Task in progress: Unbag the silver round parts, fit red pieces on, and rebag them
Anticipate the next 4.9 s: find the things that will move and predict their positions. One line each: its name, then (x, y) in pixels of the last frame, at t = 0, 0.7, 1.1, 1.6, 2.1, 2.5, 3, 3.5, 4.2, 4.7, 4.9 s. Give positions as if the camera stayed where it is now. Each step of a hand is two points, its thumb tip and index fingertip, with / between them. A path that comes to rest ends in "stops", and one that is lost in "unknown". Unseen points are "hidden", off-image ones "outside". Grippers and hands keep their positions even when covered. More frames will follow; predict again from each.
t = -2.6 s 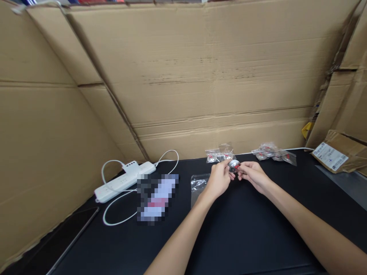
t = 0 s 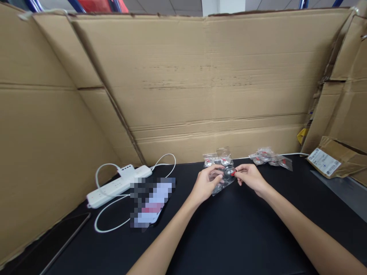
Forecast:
silver round part with red fittings: (229, 173) (227, 181) (226, 175) (226, 170) (226, 174) (226, 174) (225, 176) (228, 183) stops
clear plastic zip bag: (224, 180) (227, 191) (226, 183) (228, 174) (228, 174) (227, 175) (227, 176) (229, 182) stops
left hand: (224, 176)/(225, 169) (233, 183)/(233, 174) (229, 175)/(225, 170) (228, 175)/(225, 164) (231, 177)/(230, 174) (228, 176)/(231, 173) (226, 170)/(228, 170) (227, 171)/(229, 171) (222, 169)/(224, 171) (228, 174)/(225, 170) (227, 175)/(226, 171)
right hand: (233, 174)/(234, 174) (233, 181)/(230, 179) (234, 169)/(234, 163) (233, 169)/(234, 170) (232, 171)/(233, 172) (231, 175)/(232, 176) (232, 169)/(232, 169) (232, 170)/(235, 171) (235, 167)/(232, 170) (231, 173)/(231, 172) (231, 173)/(231, 175)

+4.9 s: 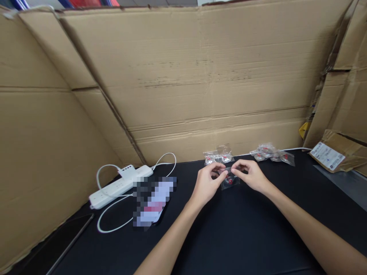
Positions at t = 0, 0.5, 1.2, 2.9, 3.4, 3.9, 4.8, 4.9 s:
silver round part with red fittings: (228, 181) (229, 182) (228, 183) (278, 154) (280, 151) (275, 153) stops
clear plastic zip bag: (230, 179) (230, 181) (228, 181) (278, 152) (278, 151) (275, 152) stops
clear plastic zip bag: (211, 157) (211, 157) (211, 157) (211, 157) (211, 157) (211, 157) (218, 169) (223, 173)
left hand: (228, 172)/(227, 168) (228, 173)/(230, 178) (221, 172)/(223, 176) (221, 170)/(222, 172) (218, 174)/(214, 162) (219, 175)/(214, 165) (219, 173)/(216, 169) (223, 174)/(222, 170)
right hand: (232, 170)/(232, 172) (231, 173)/(230, 174) (235, 169)/(234, 171) (277, 154)/(280, 152) (275, 155)/(277, 148) (245, 167)/(241, 167) (234, 174)/(233, 166) (232, 174)/(232, 168)

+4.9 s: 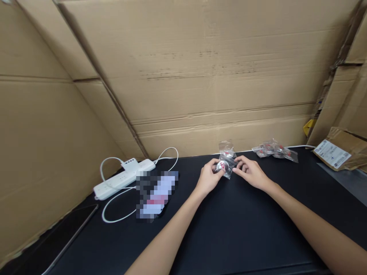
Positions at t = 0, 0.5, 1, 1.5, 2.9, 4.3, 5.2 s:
clear plastic zip bag: (225, 168) (228, 169) (228, 164) (228, 161) (212, 155) (202, 164) (202, 164)
silver round disc: (221, 166) (224, 169) (222, 168) (223, 163) (241, 156) (230, 175) (220, 169)
silver round disc: hidden (226, 172) (222, 170) (225, 164) (241, 158) (235, 169) (245, 168)
small red clip: hidden hidden hidden hidden (245, 154) (226, 177) (246, 167)
left hand: (226, 169)/(224, 165) (229, 166)/(228, 166) (226, 164)/(225, 163) (227, 163)/(225, 158) (213, 157)/(210, 158) (236, 180)/(238, 167) (221, 167)/(223, 167)
right hand: (235, 170)/(234, 164) (238, 161)/(238, 169) (244, 159)/(244, 157) (235, 162)/(235, 164) (245, 156)/(245, 159) (230, 168)/(235, 171) (247, 162)/(246, 162)

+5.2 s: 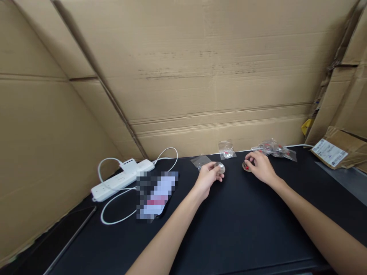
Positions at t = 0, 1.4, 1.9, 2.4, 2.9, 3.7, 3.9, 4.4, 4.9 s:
silver round disc: (221, 168) (222, 176) (222, 175) (223, 178) (224, 180) (223, 180) (223, 180) (223, 179) (225, 169)
small red clip: (246, 167) hidden (245, 166) hidden hidden (236, 176) (239, 180) (239, 183) (235, 170)
left hand: (221, 167)/(224, 166) (218, 175)/(221, 180) (216, 176)/(222, 178) (219, 172)/(218, 177) (223, 165)/(221, 174) (237, 178)/(237, 179) (233, 177)/(238, 172) (224, 179)/(226, 176) (225, 169)/(228, 167)
right hand: (247, 162)/(246, 161) (245, 169)/(246, 169) (249, 169)/(245, 167) (251, 167)/(246, 169) (248, 165)/(246, 166) (240, 178)/(240, 180) (243, 172)/(241, 174) (241, 181)/(243, 182) (236, 171)/(236, 170)

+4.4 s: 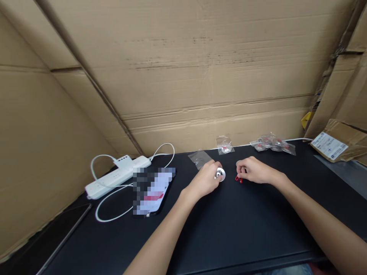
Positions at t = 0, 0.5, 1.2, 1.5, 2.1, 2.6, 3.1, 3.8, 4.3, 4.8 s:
silver round disc: (220, 175) (222, 164) (225, 162) (227, 163) (229, 161) (227, 164) (227, 165) (229, 165) (228, 166) (216, 168)
small red clip: (237, 178) (233, 165) (232, 161) (233, 162) (235, 161) (233, 163) (231, 162) (225, 165) (226, 165) (212, 165)
left hand: (222, 175)/(224, 171) (223, 165)/(226, 163) (232, 167)/(233, 160) (233, 168)/(235, 160) (235, 169)/(238, 157) (231, 163)/(232, 160) (227, 166)/(226, 161) (223, 164)/(220, 162) (231, 166)/(229, 167) (217, 167)/(217, 169)
right hand: (239, 176)/(241, 177) (234, 166)/(234, 166) (230, 165)/(229, 162) (230, 166)/(230, 163) (233, 163)/(231, 163) (232, 165)/(229, 167) (229, 167)/(227, 162) (228, 172)/(226, 159) (227, 175)/(223, 160) (239, 182)/(241, 179)

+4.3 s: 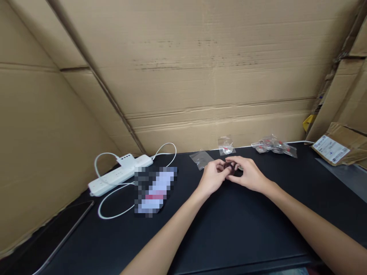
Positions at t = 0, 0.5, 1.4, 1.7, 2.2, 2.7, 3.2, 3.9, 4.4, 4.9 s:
silver round disc: (229, 167) (217, 168) (217, 169) hidden hidden hidden hidden hidden hidden hidden
silver round disc: hidden hidden (237, 169) (233, 163) (226, 161) (229, 160) (231, 160) (230, 162) stops
small red clip: (227, 166) (213, 166) hidden hidden hidden hidden hidden hidden hidden hidden
small red clip: (239, 182) (238, 182) (237, 165) (235, 159) (234, 156) (233, 162) (235, 161) (236, 165) (228, 163) (229, 165)
left hand: (232, 167)/(230, 168) (218, 168)/(218, 169) (218, 163)/(215, 164) (229, 162)/(229, 164) (227, 162)/(225, 162) (231, 163)/(231, 163) (233, 165)/(233, 161) (232, 162)/(230, 165) stops
right hand: (228, 176)/(224, 161) (240, 183)/(242, 181) (239, 166)/(236, 167) (234, 161)/(232, 161) (235, 158)/(232, 159) (232, 163)/(228, 163) (235, 162)/(232, 164) (233, 164)/(229, 166) (228, 169)/(228, 163) (232, 167)/(226, 164)

